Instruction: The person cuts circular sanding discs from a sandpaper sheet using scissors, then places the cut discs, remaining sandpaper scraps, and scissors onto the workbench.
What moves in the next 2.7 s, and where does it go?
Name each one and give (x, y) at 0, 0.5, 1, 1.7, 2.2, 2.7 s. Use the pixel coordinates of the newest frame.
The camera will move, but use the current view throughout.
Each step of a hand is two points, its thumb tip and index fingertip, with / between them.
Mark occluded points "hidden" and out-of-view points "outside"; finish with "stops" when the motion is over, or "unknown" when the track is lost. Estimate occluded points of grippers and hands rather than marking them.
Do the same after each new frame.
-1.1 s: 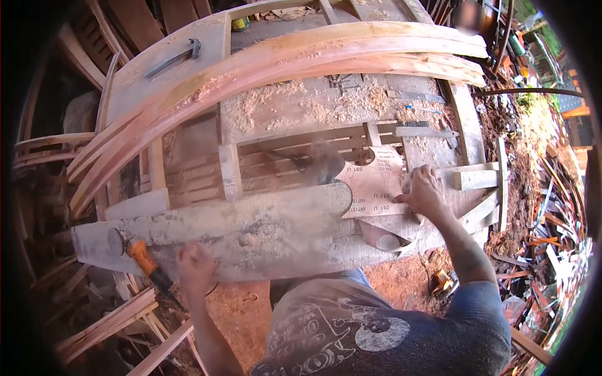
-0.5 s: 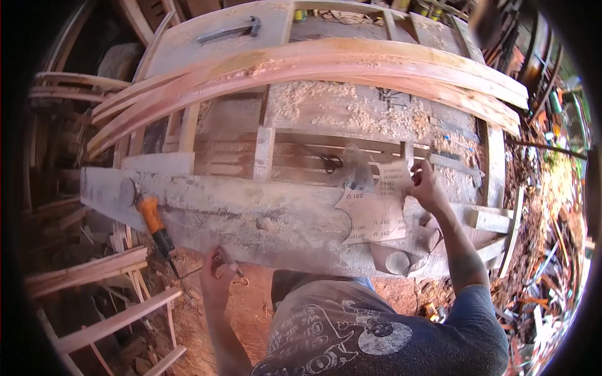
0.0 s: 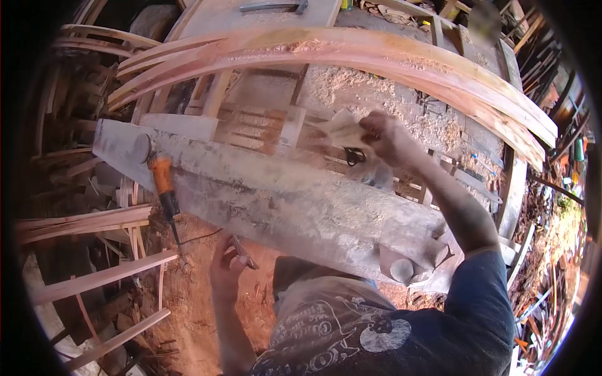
sandpaper sheet with scalloped cutouts: (340, 129) (320, 147) (356, 153) stops
stack of cut sanding discs: (244, 252) (259, 257) (268, 241) (280, 224) (285, 220) (312, 186)
curled sandpaper scrap: (399, 263) (399, 263) (399, 263) (388, 284) (355, 150) (349, 143)
left hand: (244, 260)/(231, 235) (259, 265)/(246, 240) (269, 244)/(257, 218) (280, 232)/(272, 203) (281, 227)/(276, 200) (307, 195)/(295, 171)
right hand: (368, 138)/(367, 134) (336, 157)/(328, 151) (391, 185)/(393, 182) (392, 304)/(395, 292) (355, 157)/(354, 148) (322, 206)/(315, 183)

